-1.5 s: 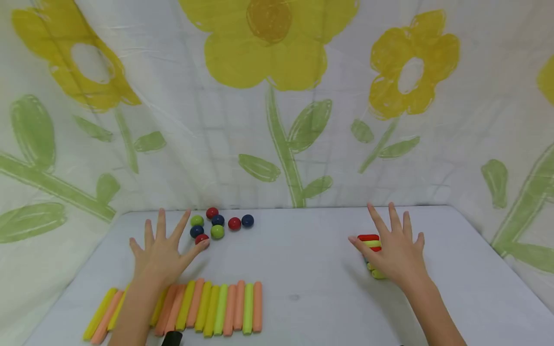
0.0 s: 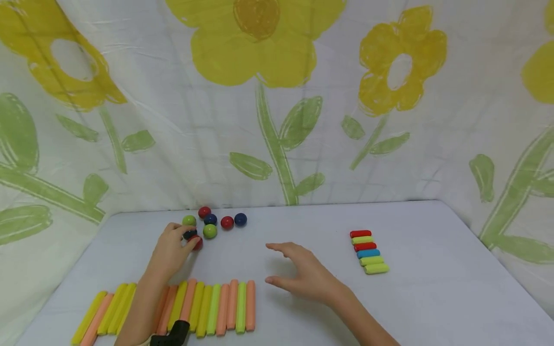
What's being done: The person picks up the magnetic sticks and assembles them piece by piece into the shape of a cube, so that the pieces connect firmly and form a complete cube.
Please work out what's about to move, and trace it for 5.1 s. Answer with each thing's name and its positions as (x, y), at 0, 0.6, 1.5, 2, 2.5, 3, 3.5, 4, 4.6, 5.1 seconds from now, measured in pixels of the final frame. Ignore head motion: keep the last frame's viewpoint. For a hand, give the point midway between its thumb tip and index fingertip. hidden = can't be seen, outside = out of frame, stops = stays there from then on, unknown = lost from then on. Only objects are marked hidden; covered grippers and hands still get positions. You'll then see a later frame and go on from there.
red magnetic ball: (197, 243) (198, 245) (198, 245) (199, 232) (226, 213) (242, 212) (246, 213) (257, 215) (269, 216) (276, 206)
long peach magnetic stick: (250, 306) (250, 306) (252, 302) (256, 287) (264, 268) (287, 252) (291, 234) (289, 227) (290, 228) (291, 220)
left hand: (194, 237) (198, 242) (198, 242) (199, 228) (226, 211) (241, 207) (244, 207) (255, 210) (268, 211) (270, 200)
right hand: (262, 263) (246, 293) (244, 302) (247, 286) (255, 268) (286, 249) (284, 236) (279, 229) (280, 229) (279, 219)

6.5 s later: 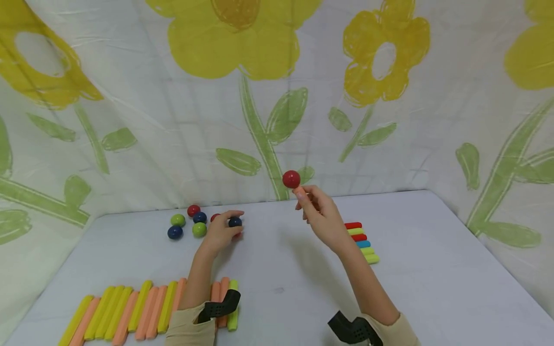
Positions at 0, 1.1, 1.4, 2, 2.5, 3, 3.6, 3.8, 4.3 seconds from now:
red magnetic ball: (292, 179) (317, 177) (320, 182) (315, 191) (309, 200) (300, 209) (297, 219) stops
long peach magnetic stick: (302, 197) (306, 203) (301, 204) (290, 200) (282, 204) (275, 211) (274, 220) stops
dark blue magnetic ball: (235, 222) (247, 214) (257, 210) (263, 209) (254, 206) (249, 212) (251, 222) stops
left hand: (239, 221) (249, 209) (259, 207) (264, 207) (256, 204) (249, 210) (247, 221) (247, 222) (239, 222)
right hand: (291, 196) (302, 190) (301, 192) (298, 191) (303, 194) (301, 205) (297, 217) stops

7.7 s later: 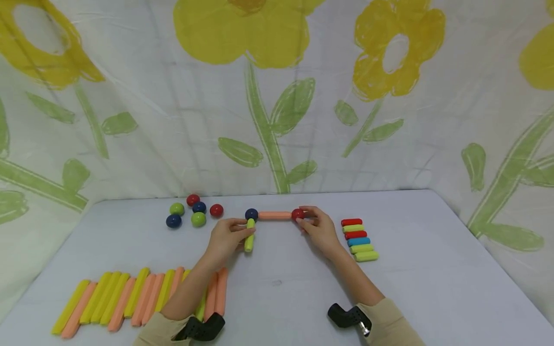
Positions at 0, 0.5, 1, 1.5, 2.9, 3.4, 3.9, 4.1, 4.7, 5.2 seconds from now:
red magnetic ball: (298, 215) (299, 223) (294, 283) (303, 283) (309, 274) (311, 273) (308, 268) stops
long peach magnetic stick: (274, 216) (277, 220) (285, 256) (295, 256) (301, 247) (303, 247) (305, 243) stops
dark blue magnetic ball: (251, 214) (254, 212) (277, 232) (288, 230) (296, 223) (297, 222) (303, 220) stops
long lime green magnetic stick: (249, 236) (245, 231) (257, 238) (266, 236) (271, 224) (273, 226) (279, 221) stops
red magnetic ball: (216, 210) (216, 210) (216, 210) (216, 210) (242, 230) (249, 231) (256, 221) stops
left hand: (247, 225) (243, 231) (254, 238) (253, 233) (241, 229) (246, 230) (247, 228) (246, 227) (229, 262) (224, 291)
right hand: (295, 215) (289, 219) (281, 228) (283, 230) (292, 221) (293, 220) (298, 218) stops

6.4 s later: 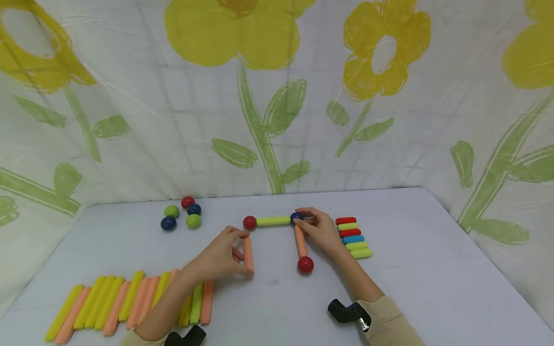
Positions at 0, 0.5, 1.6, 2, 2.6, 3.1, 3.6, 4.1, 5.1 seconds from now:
red magnetic ball: (305, 264) (305, 264) (305, 264) (305, 264) (289, 270) (274, 285) (260, 293) (256, 294) (252, 282)
long peach magnetic stick: (300, 240) (300, 240) (300, 240) (301, 240) (294, 245) (289, 261) (283, 274) stops
dark blue magnetic ball: (296, 218) (296, 219) (296, 218) (298, 218) (298, 222) (302, 239) (304, 257) (307, 264) (309, 269)
long lime green magnetic stick: (274, 221) (274, 221) (274, 221) (276, 219) (275, 219) (282, 228) (287, 239) (293, 243) (302, 246)
red magnetic ball: (249, 223) (249, 223) (249, 223) (251, 219) (253, 215) (262, 216) (271, 222) (279, 223) (294, 223)
long peach magnetic stick: (248, 255) (250, 251) (253, 246) (251, 241) (244, 235) (248, 232) (253, 235) (259, 234) (272, 227)
left hand: (247, 255) (247, 251) (249, 244) (246, 240) (239, 233) (239, 236) (243, 238) (248, 234) (198, 213)
right hand: (292, 216) (292, 217) (292, 217) (294, 216) (294, 220) (293, 228) (284, 234) (282, 228) (288, 223)

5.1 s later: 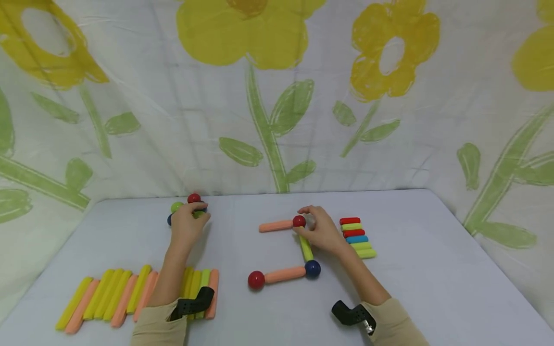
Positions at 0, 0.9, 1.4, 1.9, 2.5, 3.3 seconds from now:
green magnetic ball: (199, 215) (223, 221) (245, 227) (257, 229) stops
left hand: (204, 210) (223, 220) (245, 224) (256, 226) (253, 225) (231, 230)

